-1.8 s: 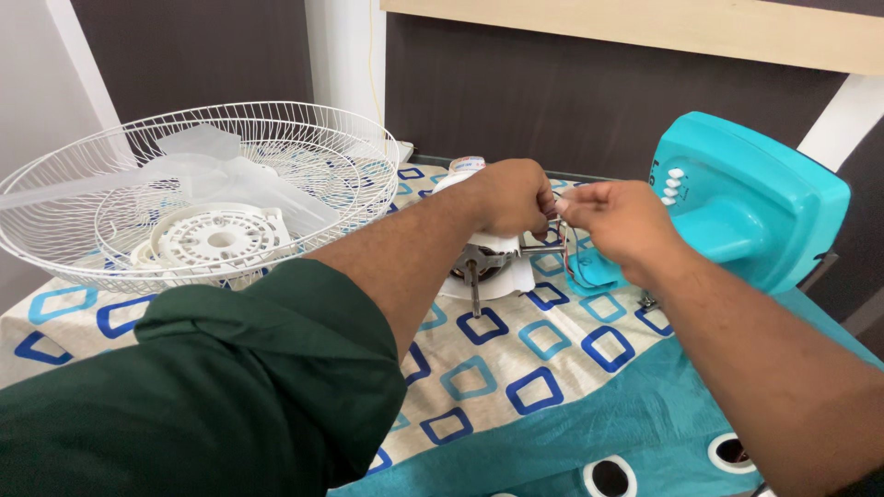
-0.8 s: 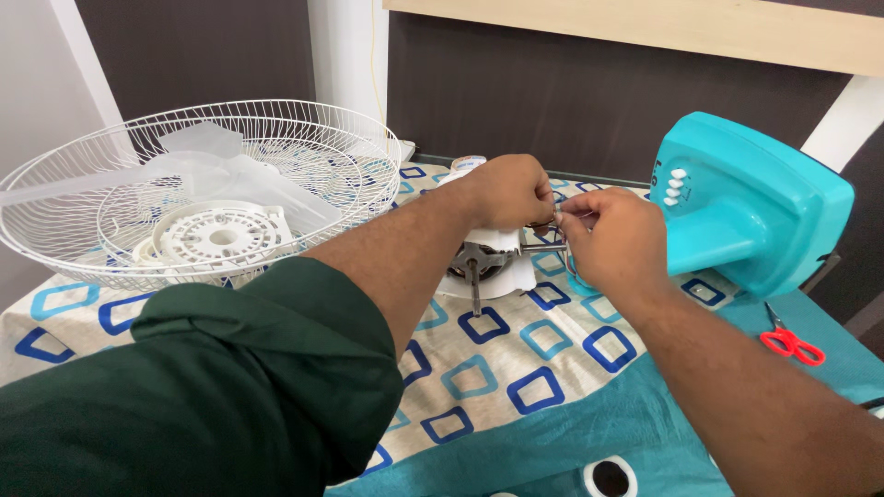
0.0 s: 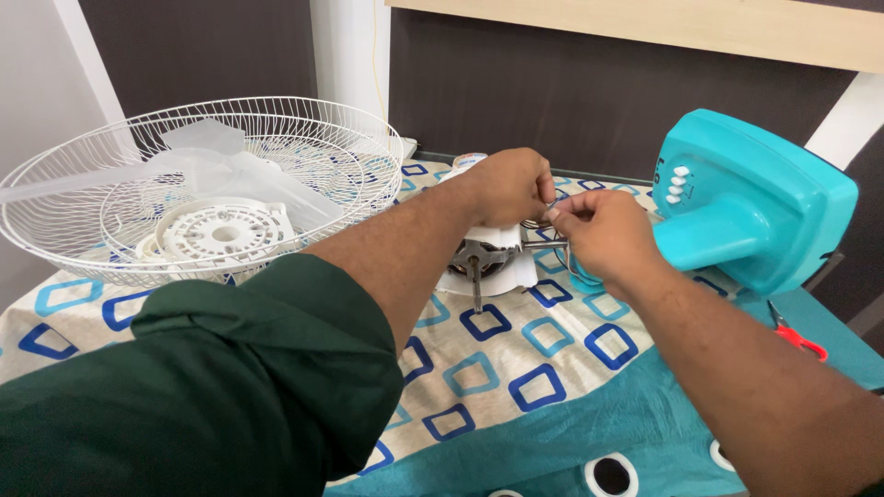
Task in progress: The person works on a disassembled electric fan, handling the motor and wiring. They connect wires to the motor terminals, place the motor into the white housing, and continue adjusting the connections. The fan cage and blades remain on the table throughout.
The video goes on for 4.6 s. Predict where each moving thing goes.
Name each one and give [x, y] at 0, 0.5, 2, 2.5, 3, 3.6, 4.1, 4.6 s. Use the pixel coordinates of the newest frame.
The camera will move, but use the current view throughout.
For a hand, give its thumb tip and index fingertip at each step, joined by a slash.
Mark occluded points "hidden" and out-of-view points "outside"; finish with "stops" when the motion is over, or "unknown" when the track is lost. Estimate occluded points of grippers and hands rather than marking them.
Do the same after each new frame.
bundle of thin coloured wires: [551, 222] [557, 224] [559, 231] [559, 236] stops
left hand: [547, 220]/[543, 204] [547, 220]/[549, 190] [549, 224]/[542, 224] [544, 231]/[541, 228] [539, 234]/[542, 224] [548, 235]/[554, 227] [554, 234]/[545, 231] [553, 229]/[552, 225]
right hand: [549, 216]/[548, 218] [570, 205]/[567, 209] [564, 222]/[564, 215] [563, 221]/[566, 228] [548, 264]/[574, 239] [575, 243]/[580, 226] [571, 239]/[578, 231] [564, 233]/[568, 228]

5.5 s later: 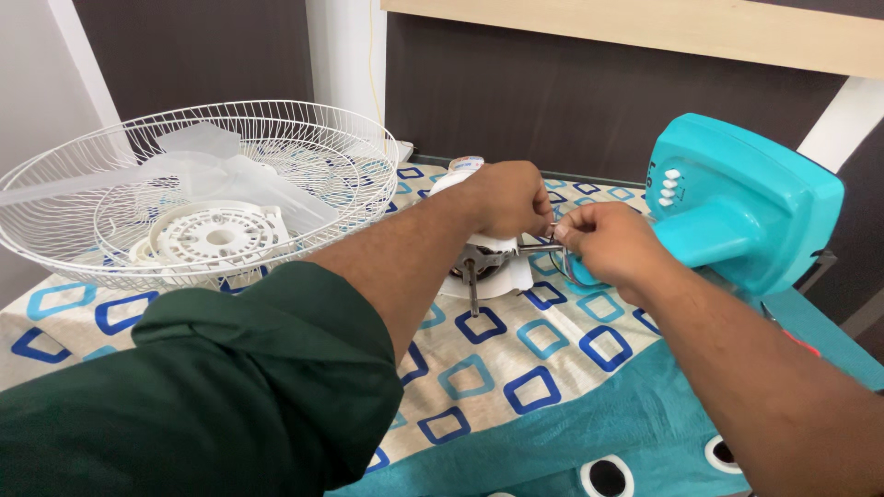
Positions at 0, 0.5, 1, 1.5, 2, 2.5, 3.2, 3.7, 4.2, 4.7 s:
bundle of thin coloured wires: [554, 240] [554, 237] [553, 233] [555, 235] [553, 235] [554, 233] [553, 237] [555, 239] [550, 236] [567, 211]
left hand: [545, 232]/[543, 229] [546, 228]/[541, 226] [545, 230]/[539, 229] [547, 231]/[545, 229] [547, 231]/[539, 228] [549, 232]/[542, 230] [549, 234]/[543, 232] [539, 238]/[543, 201] [529, 238]/[544, 211] [520, 176]/[527, 164]
right hand: [558, 234]/[557, 243] [555, 242]/[555, 240] [552, 230]/[561, 219] [557, 224]/[559, 228] [561, 232]/[573, 217] [561, 227]/[565, 210] [556, 243]/[573, 226] [551, 289]/[566, 249] [544, 269]/[562, 250] [522, 281]/[553, 235]

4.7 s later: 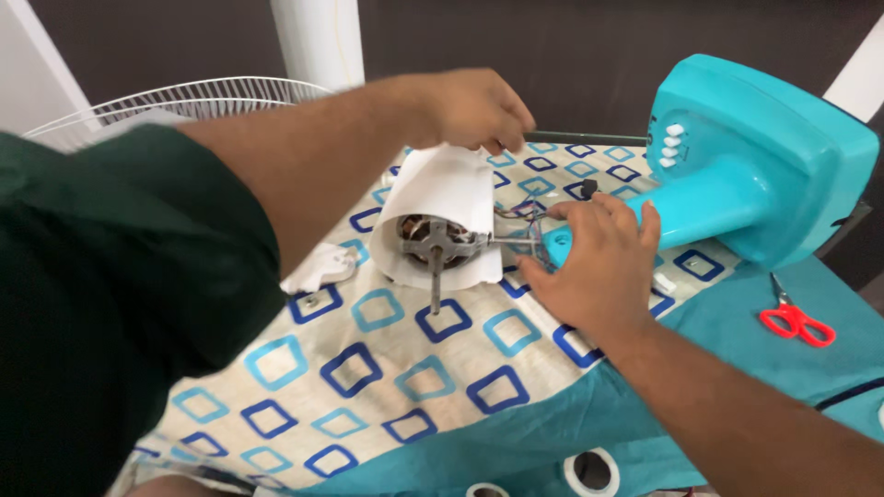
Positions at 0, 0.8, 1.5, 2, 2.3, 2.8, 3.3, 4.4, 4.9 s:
bundle of thin coloured wires: [528, 218] [528, 218] [528, 218] [528, 218] [528, 218] [528, 218] [528, 218] [528, 218] [573, 224]
strip of clear tape: hidden hidden hidden [488, 127] [502, 125] [589, 132] [575, 279] [608, 276] [604, 251]
left hand: [519, 148]/[528, 135] [402, 127]/[401, 130] [432, 141]/[437, 147] [479, 134]/[501, 124] [493, 129]/[486, 125] [580, 143]/[578, 142] [573, 300]/[563, 304] [554, 236]/[573, 177] [541, 249]/[539, 231]
right hand: [524, 263]/[555, 213] [493, 256]/[531, 192] [535, 251]/[571, 205] [535, 239]/[567, 187] [540, 247]/[572, 195] [605, 257]/[615, 217] [585, 294]/[569, 290] [611, 281]/[599, 292] [609, 258]/[584, 270]

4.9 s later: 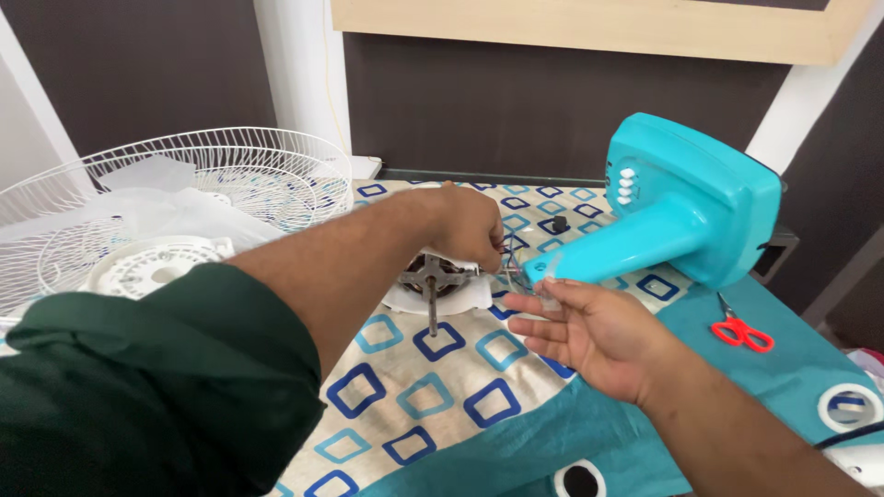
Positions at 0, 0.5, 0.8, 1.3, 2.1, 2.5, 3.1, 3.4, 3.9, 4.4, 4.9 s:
bundle of thin coloured wires: [508, 248] [505, 246] [510, 247] [512, 243] [514, 246] [513, 235] stops
strip of clear tape: [548, 273] [553, 256] [549, 271] [554, 259] [551, 223] [528, 220] [517, 223] [522, 223] [523, 220] [531, 219] [536, 217]
left hand: [492, 274]/[492, 258] [496, 259]/[491, 249] [500, 265]/[497, 253] [504, 254]/[508, 240] [499, 244]/[494, 256] [500, 239]/[498, 247] [506, 242]/[506, 238] [509, 243]/[508, 243] [510, 240]/[504, 241] [508, 233]/[501, 242] [510, 231]/[509, 217]
right hand: [553, 279]/[533, 291] [562, 250]/[544, 254] [555, 258]/[537, 262] [561, 258]/[545, 259] [555, 220]/[555, 220] [535, 221]/[540, 222] [524, 230]/[525, 239] [524, 228]/[528, 242] [525, 217]/[516, 236] [521, 221]/[518, 238] [523, 225]/[518, 236]

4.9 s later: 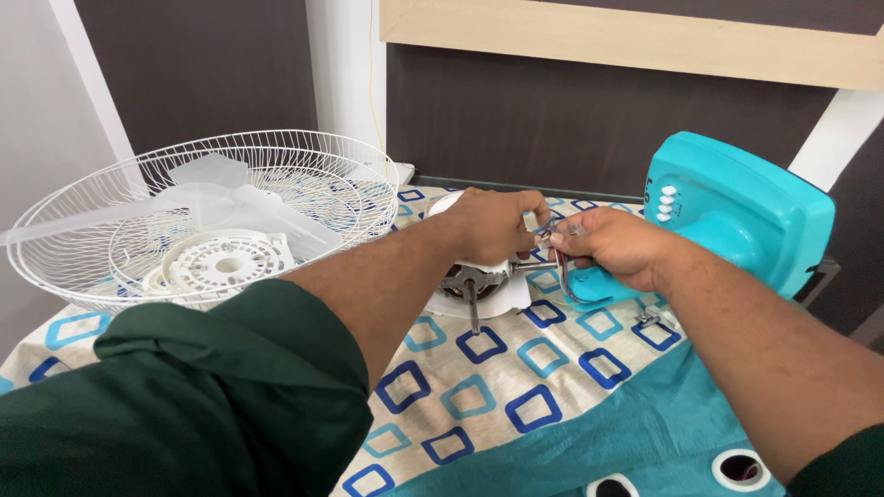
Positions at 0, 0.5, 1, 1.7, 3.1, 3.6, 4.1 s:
strip of clear tape: [566, 231] [567, 231] [560, 231] [560, 235] [550, 230] [551, 225] [546, 235]
left hand: [542, 243]/[540, 229] [540, 229]/[532, 236] [536, 246]/[536, 238] [543, 251]/[532, 244] [538, 251]/[528, 251] stops
right hand: [553, 238]/[547, 249] [550, 241]/[538, 250] [549, 243]/[539, 248] [545, 244]/[544, 253] [553, 225]/[553, 223] [558, 222]/[558, 221] [559, 232]/[552, 228]

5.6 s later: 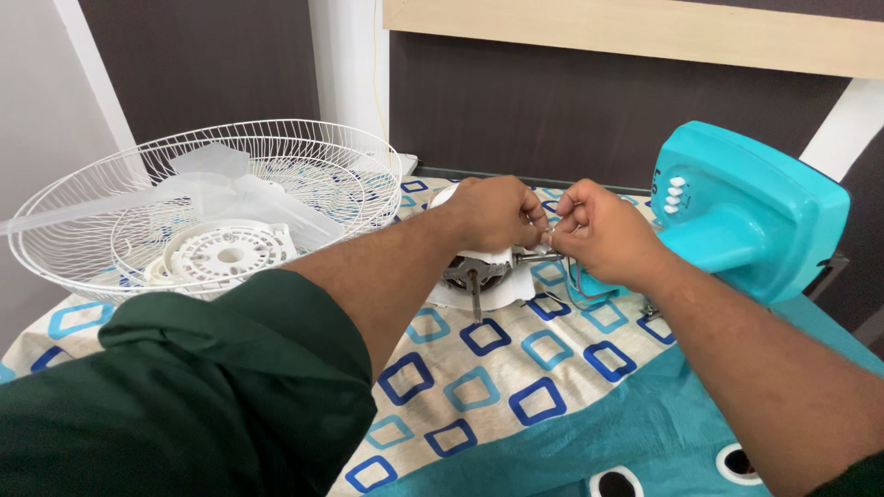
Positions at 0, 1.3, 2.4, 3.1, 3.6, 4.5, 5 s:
right hand: [550, 241]/[562, 219] [553, 239]/[535, 222] [559, 219]/[561, 210] [558, 224]/[571, 216] [554, 223]/[556, 224] [550, 245]/[558, 242] [547, 238]/[554, 237]

